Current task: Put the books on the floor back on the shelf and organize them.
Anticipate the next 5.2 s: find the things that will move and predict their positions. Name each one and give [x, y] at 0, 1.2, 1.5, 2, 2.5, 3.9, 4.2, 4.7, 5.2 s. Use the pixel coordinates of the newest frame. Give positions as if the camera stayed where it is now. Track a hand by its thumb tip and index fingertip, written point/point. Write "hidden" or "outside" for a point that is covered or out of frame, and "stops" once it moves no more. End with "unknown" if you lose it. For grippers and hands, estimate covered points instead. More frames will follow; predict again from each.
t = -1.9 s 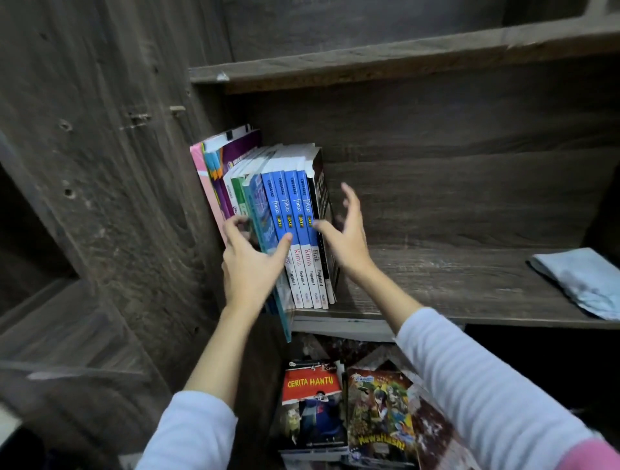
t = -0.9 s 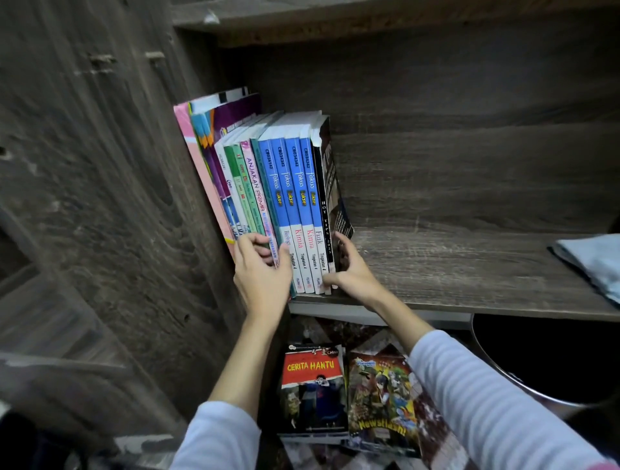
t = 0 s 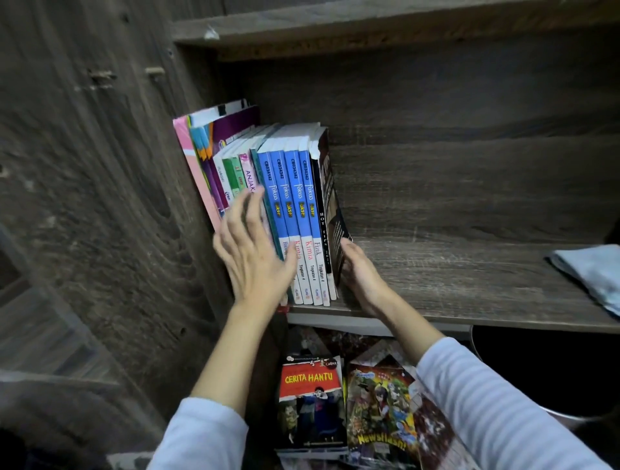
Newsflash comic with green back cover: [382, 415] [382, 415] [382, 415] [381, 405] [382, 407] [397, 399] [422, 424] [483, 400] [459, 243]
comic with purple and white back cover: hidden hidden hidden hidden hidden hidden hidden outside [391, 195]
yellow comic with white spine: hidden hidden hidden hidden hidden hidden hidden outside [451, 330]
left hand: [295, 242]/[257, 186] [312, 263]/[313, 245] [344, 327]/[341, 318] [366, 402]/[359, 398] [376, 413]/[343, 402] [366, 380]/[358, 391] [387, 408]/[383, 410] [456, 364]/[414, 362] [431, 208]/[394, 232]
right hand: [330, 238]/[328, 242] [396, 298]/[388, 315] [422, 350]/[416, 363] [408, 412]/[409, 431] [391, 422]/[396, 421] [410, 398]/[412, 394] [436, 419]/[454, 412] [505, 397]/[510, 393] [478, 337]/[484, 270]

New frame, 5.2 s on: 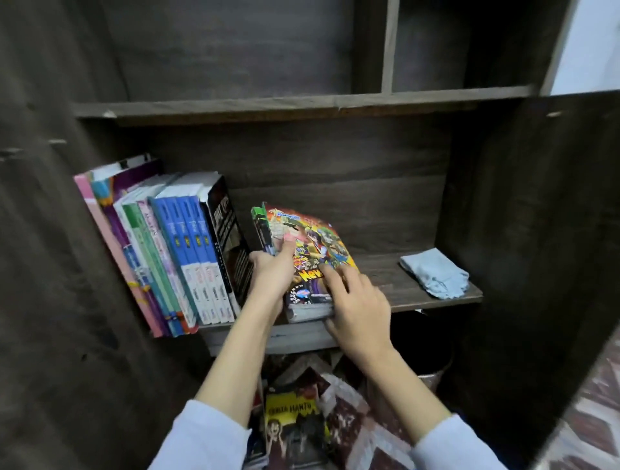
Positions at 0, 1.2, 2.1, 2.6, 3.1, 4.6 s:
Newsflash comic with green back cover: [310, 254] [318, 278] [315, 274] stops
comic with purple and white back cover: [262, 225] [359, 322] [363, 288] [363, 288] [363, 288] [351, 283]
yellow comic with white spine: [310, 316] [355, 280] [288, 256] [241, 252] [239, 249] [237, 247]
left hand: [289, 231]/[274, 252] [346, 297]/[342, 303] [240, 260]/[240, 240] [237, 261]/[229, 215] [237, 261]/[221, 214] [306, 268]/[304, 267]
right hand: [324, 317]/[323, 269] [363, 290]/[419, 286] [290, 283]/[297, 255] [246, 287]/[246, 259] [243, 301]/[243, 276] [364, 261]/[365, 252]

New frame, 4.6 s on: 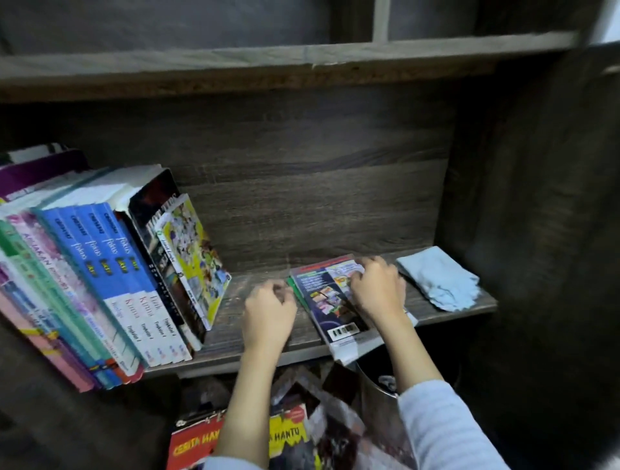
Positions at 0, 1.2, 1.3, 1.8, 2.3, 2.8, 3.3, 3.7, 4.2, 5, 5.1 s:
Newsflash comic with green back cover: [294, 288] [294, 288] [294, 288] [294, 288] [294, 288] [294, 288] [294, 288] [294, 288] [344, 303] [326, 289] [314, 269]
comic with purple and white back cover: [341, 302] [344, 296] [343, 290] [283, 240] [204, 263] [200, 269] [202, 258] stops
left hand: [284, 285]/[282, 283] [302, 309]/[306, 308] [297, 306]/[299, 302] [226, 238]/[219, 218] [221, 258]/[194, 203] [189, 263]/[173, 217] [177, 263]/[163, 215] [179, 262]/[170, 204] [307, 312]/[299, 318] [291, 315]/[292, 303] [275, 307]/[272, 290]
right hand: [356, 272]/[357, 259] [355, 301]/[370, 287] [352, 294]/[370, 275] [292, 260]/[307, 235] [222, 303]/[228, 281] [210, 337]/[215, 282] [202, 324]/[216, 281] [255, 289]/[246, 262] [359, 292]/[387, 279] [346, 281]/[355, 266] [335, 268]/[350, 249]

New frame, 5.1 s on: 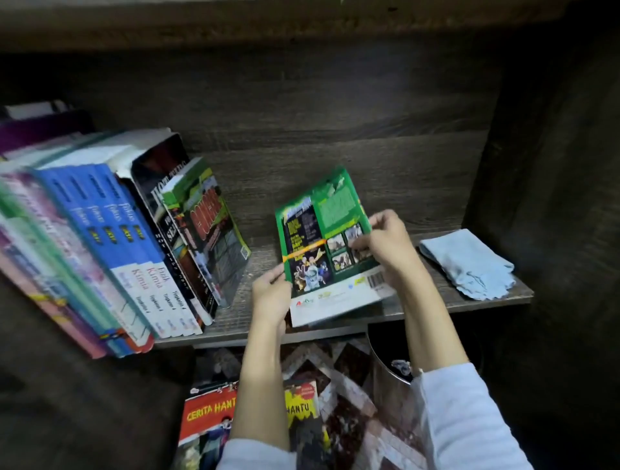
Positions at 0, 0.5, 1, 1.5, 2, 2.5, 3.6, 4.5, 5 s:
Newsflash comic with green back cover: [327, 247] [226, 224] [212, 226] [218, 232] [210, 230] [200, 240] stops
yellow comic with white spine: [183, 249] [183, 249] [183, 249] [183, 249] [183, 249] [183, 249] [187, 234] [176, 277] [151, 307]
left hand: [285, 285]/[282, 267] [165, 185]/[143, 150] [214, 231]/[185, 179] [188, 234]/[170, 184] [161, 226]/[137, 181] [162, 234]/[139, 178] [174, 235]/[163, 215] [162, 272]/[165, 261] [118, 279]/[111, 265]
right hand: [350, 247]/[368, 226] [247, 253]/[255, 243] [217, 283]/[221, 260] [218, 296]/[224, 256] [226, 248]/[227, 215] [171, 200]/[171, 182] [193, 197]/[190, 183] [219, 291]/[223, 252] [211, 296]/[223, 253]

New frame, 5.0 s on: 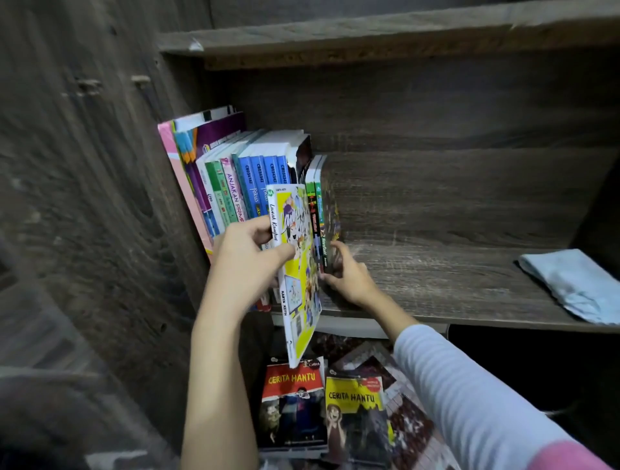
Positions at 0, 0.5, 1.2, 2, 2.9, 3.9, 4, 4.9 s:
yellow comic with white spine: [297, 271] [343, 244] [334, 207] [332, 222] stops
red and black Cerita Hantu book: [294, 402] [294, 402] [294, 402] [294, 402] [295, 400] [309, 399] [313, 400] [450, 397]
pink and white workbook: hidden hidden hidden hidden hidden [310, 446] [314, 448] [419, 464]
blue and white workbook: hidden hidden hidden hidden hidden [311, 440] [315, 441] [423, 458]
left hand: [293, 243]/[302, 230] [345, 222]/[354, 209] [332, 236]/[322, 185] [318, 265]/[319, 238] [280, 413]/[274, 418] [291, 391]/[289, 412] [294, 395]/[295, 410] [417, 368]/[390, 384]
right hand: [320, 275]/[330, 240] [334, 293]/[348, 243] [329, 268]/[333, 231] [353, 274]/[359, 252] [308, 414]/[326, 399] [316, 400]/[319, 403] [321, 403]/[324, 407] [455, 394]/[458, 384]

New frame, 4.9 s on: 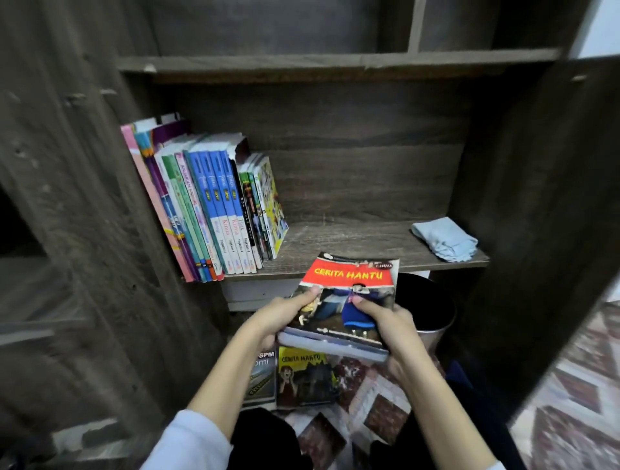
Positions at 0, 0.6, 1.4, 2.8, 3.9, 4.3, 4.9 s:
red and black Cerita Hantu book: [344, 298] [346, 213] [385, 265] hidden hidden hidden hidden
pink and white workbook: [331, 351] [329, 266] [383, 234] [345, 217] [274, 203] stops
blue and white workbook: [332, 344] [330, 263] [393, 261] [372, 245] stops
left hand: [326, 288]/[315, 311] [331, 203]/[309, 225] [341, 248]/[342, 250] [309, 234]/[310, 229] [265, 199]/[262, 168] [261, 198]/[252, 169] [344, 233]/[333, 239]
right hand: [350, 301]/[355, 298] [344, 279]/[347, 228] [382, 244]/[394, 246] [349, 236]/[346, 226] [268, 263]/[276, 239] [272, 257]/[277, 236] [388, 234]/[408, 239]

